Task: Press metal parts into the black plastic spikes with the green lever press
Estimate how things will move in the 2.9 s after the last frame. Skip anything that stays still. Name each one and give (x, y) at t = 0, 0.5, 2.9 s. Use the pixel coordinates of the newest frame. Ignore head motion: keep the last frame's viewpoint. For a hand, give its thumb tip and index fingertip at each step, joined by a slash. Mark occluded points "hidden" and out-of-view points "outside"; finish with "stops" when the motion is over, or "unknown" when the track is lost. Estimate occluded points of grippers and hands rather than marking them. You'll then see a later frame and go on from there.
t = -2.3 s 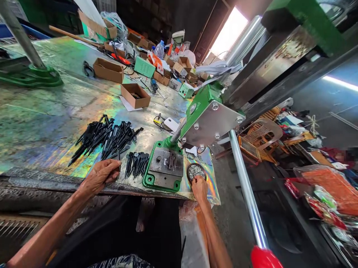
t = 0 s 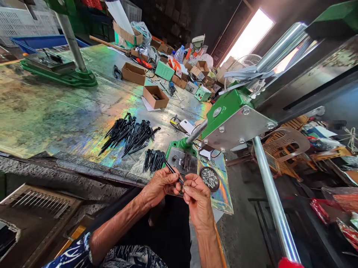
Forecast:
green press's steel lever with red knob: (275, 199) (275, 199) (246, 183)
black plastic spike: (173, 172) (172, 172) (195, 154)
left hand: (179, 175)/(178, 175) (178, 175)/(177, 176) (187, 161)/(191, 159)
right hand: (186, 186)/(187, 178) (183, 185)/(185, 178) (235, 214)/(229, 206)

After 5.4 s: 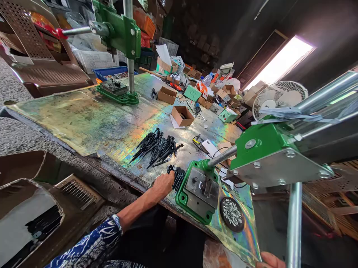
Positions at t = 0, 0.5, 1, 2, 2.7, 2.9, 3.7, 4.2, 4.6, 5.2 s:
black plastic spike: hidden hidden (162, 163) (175, 183) (188, 197) (189, 197) (202, 199) (199, 198) (199, 194) (207, 184)
small metal pin: hidden hidden hidden hidden (235, 217) (237, 219) (213, 216) (210, 216) (209, 213) hidden
left hand: (170, 180)/(171, 177) (158, 164)/(160, 163) (161, 170)/(158, 174) (181, 190)/(178, 188) (193, 201)/(190, 198) (193, 201)/(191, 198) (207, 204)/(205, 201) (204, 202)/(202, 200) (209, 205)/(207, 203) (210, 189)/(210, 191)

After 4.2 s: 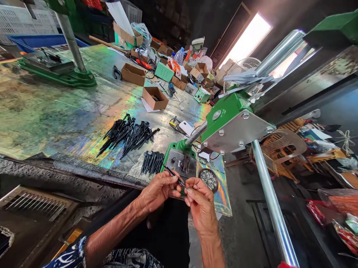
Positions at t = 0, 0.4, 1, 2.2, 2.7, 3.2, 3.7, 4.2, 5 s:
green press's steel lever with red knob: (274, 203) (274, 203) (274, 203) hidden hidden (240, 187) (236, 183) (233, 181) (245, 189)
black plastic spike: (175, 176) (174, 172) (183, 162) (186, 154) (191, 157) (193, 157) (194, 158) (192, 159) hidden
left hand: (179, 178)/(178, 177) (183, 179)/(183, 178) (186, 165)/(186, 167) (186, 159)/(187, 161) (186, 162)/(188, 163) (185, 163)/(189, 163) (186, 163)/(189, 162) (185, 162)/(187, 163) (184, 162)/(186, 161)
right hand: (189, 188)/(188, 183) (188, 187)/(187, 184) (188, 171)/(190, 169) unknown

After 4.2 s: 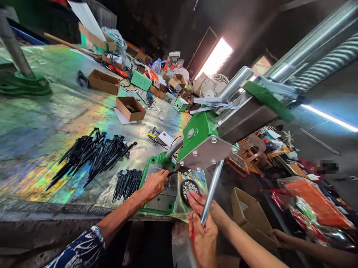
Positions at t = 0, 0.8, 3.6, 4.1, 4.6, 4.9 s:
green press's steel lever with red knob: (210, 196) (220, 211) (243, 220) stops
black plastic spike: hidden hidden hidden hidden (97, 177) (104, 191)
left hand: (165, 178)/(167, 178) (163, 179)/(166, 176) (108, 174)/(113, 174) (101, 178)/(103, 176) (91, 191)/(93, 182) (108, 204)/(107, 201)
right hand: (195, 194)/(193, 191) (174, 190)/(166, 192) unknown

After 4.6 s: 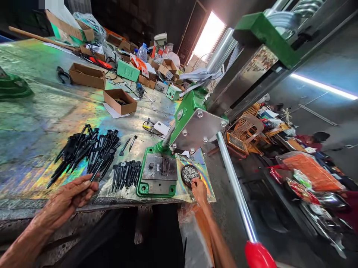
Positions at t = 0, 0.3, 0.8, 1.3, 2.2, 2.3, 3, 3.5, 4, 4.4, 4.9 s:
black plastic spike: (96, 172) (103, 183) (127, 185) (134, 190) (145, 191) (144, 191) (145, 195) (142, 190) (143, 192) (143, 190) (152, 170)
left hand: (92, 185)/(93, 177) (109, 194)/(108, 192) (134, 196)/(134, 196) (143, 199)/(141, 193) (151, 199)/(149, 191) (151, 199)/(149, 191) (150, 200)/(149, 193) (148, 196)/(147, 191) (149, 198)/(148, 192) (151, 197)/(151, 192) (159, 176)/(159, 175)
right hand: (191, 179)/(192, 181) (188, 180)/(190, 180) (191, 177)/(192, 181) (191, 176)/(192, 181) (160, 200)/(159, 205) (160, 200)/(159, 205) (159, 196)/(159, 200) (158, 199)/(158, 198) (158, 200)/(160, 196) (157, 197)/(161, 195) (162, 180)/(164, 174)

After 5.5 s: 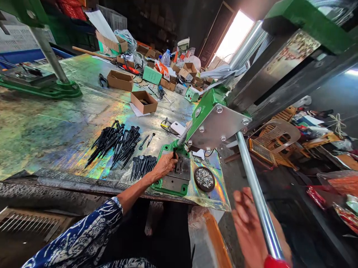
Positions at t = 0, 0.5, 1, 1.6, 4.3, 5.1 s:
green press's steel lever with red knob: (258, 198) (247, 193) (234, 188) (219, 176) (226, 163) (226, 163)
black plastic spike: (175, 154) (180, 156) (184, 155) (186, 158) hidden hidden
pair of black plastic spikes: (148, 141) (148, 141) (148, 141) (148, 141) (149, 137) (139, 142)
left hand: (177, 161)/(178, 161) (179, 164)/(180, 163) (179, 163)/(182, 163) (177, 165)/(182, 163) (147, 146)/(150, 145) (141, 149)/(141, 145)

